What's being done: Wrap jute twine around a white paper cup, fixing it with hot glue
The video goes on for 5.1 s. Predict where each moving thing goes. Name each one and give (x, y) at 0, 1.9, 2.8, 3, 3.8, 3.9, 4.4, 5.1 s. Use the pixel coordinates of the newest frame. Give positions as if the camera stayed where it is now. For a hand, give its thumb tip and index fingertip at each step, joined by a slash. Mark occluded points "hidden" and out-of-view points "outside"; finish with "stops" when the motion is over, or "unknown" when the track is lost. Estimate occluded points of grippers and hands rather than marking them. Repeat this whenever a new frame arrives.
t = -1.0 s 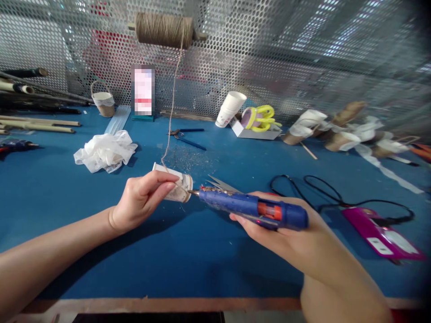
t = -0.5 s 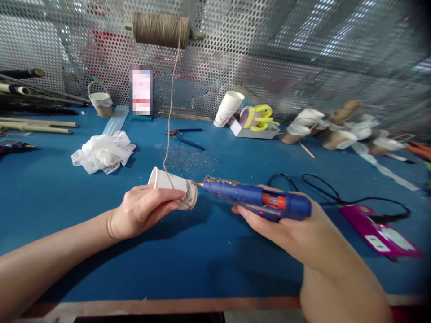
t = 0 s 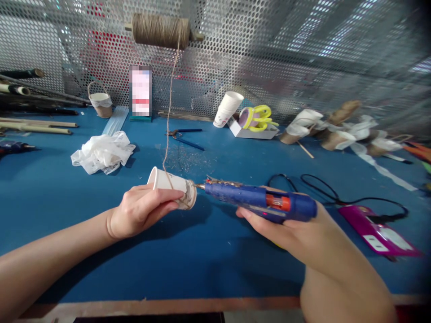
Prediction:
white paper cup: (173, 188) (173, 185) (178, 198) (180, 205) stops
blue hot glue gun: (259, 200) (253, 203) (238, 166) stops
jute twine strand: (169, 117) (169, 115) (167, 114) (169, 116) (192, 124) (191, 124) (191, 123) (186, 117)
left hand: (178, 202)/(181, 197) (167, 182)/(175, 182) (181, 210)/(186, 202) (185, 218)/(190, 211) (184, 208)/(185, 193) (185, 208)/(185, 195) (188, 216)/(188, 203) (186, 219)/(187, 208)
right hand: (243, 211)/(243, 216) (235, 214)/(240, 212) (206, 159)/(201, 171) (174, 176)/(157, 182) (207, 162)/(207, 166) (207, 164)/(207, 167) (202, 163)/(203, 167) (194, 169)/(195, 174)

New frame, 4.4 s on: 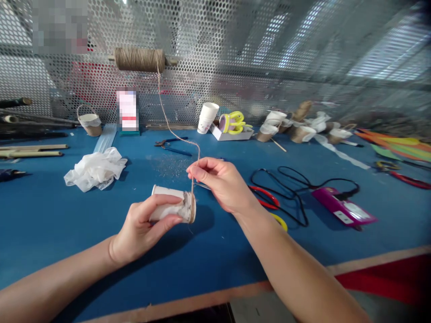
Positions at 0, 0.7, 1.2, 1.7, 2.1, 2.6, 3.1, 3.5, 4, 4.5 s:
white paper cup: (174, 205) (172, 204) (171, 204) (169, 205) (163, 194) (162, 194) (162, 191) (161, 190) (166, 191) (166, 191)
jute twine strand: (174, 135) (169, 130) (164, 132) (161, 132) (159, 129) (159, 128) (158, 127) (158, 125) (159, 128) (160, 128)
left hand: (180, 215)/(180, 204) (179, 218)/(179, 208) (179, 219)/(180, 209) (175, 215)/(175, 203) (167, 192)/(165, 184) (167, 190)/(165, 183) (163, 185)/(162, 169) (165, 183)/(166, 175) (172, 204)/(180, 187) (171, 205)/(180, 189)
right hand: (187, 168)/(188, 171) (182, 174)/(184, 178) (175, 182)/(181, 184) (174, 185)/(180, 187) (187, 171)/(191, 181) (182, 202)/(183, 204) (184, 201)/(188, 206) (184, 193)/(186, 198) stops

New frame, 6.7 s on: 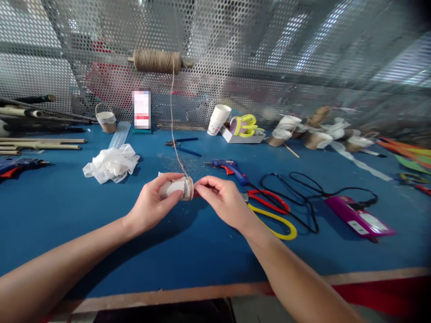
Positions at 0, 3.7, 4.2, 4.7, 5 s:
left hand: (182, 192)/(183, 179) (178, 187)/(186, 176) (177, 186)/(184, 175) (179, 186)/(186, 174) (182, 188)/(184, 167)

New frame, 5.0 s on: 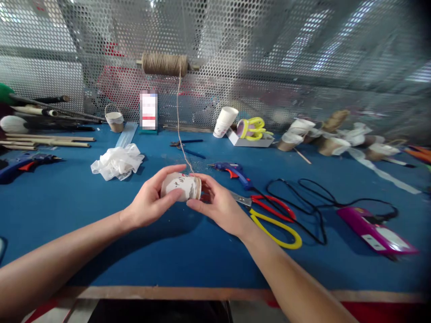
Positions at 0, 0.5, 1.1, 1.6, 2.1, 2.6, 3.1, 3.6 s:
white paper cup: (182, 187) (180, 192) (181, 196) (176, 190) (173, 187) stops
blue hot glue gun: (232, 171) (232, 171) (232, 171) (240, 157) (226, 187) (228, 193) (230, 195) (232, 197)
jute twine strand: (178, 126) (178, 128) (176, 129) (172, 126) stops
left hand: (182, 188)/(186, 167) (185, 194)/(191, 178) (185, 192)/(190, 189) (180, 180)/(185, 180) stops
right hand: (185, 202)/(187, 177) (220, 163)/(215, 165) (228, 160)/(225, 159) (237, 172)/(239, 168) (217, 198)/(223, 205) (218, 204)/(222, 202) (220, 205)/(223, 205) (221, 208)/(226, 209)

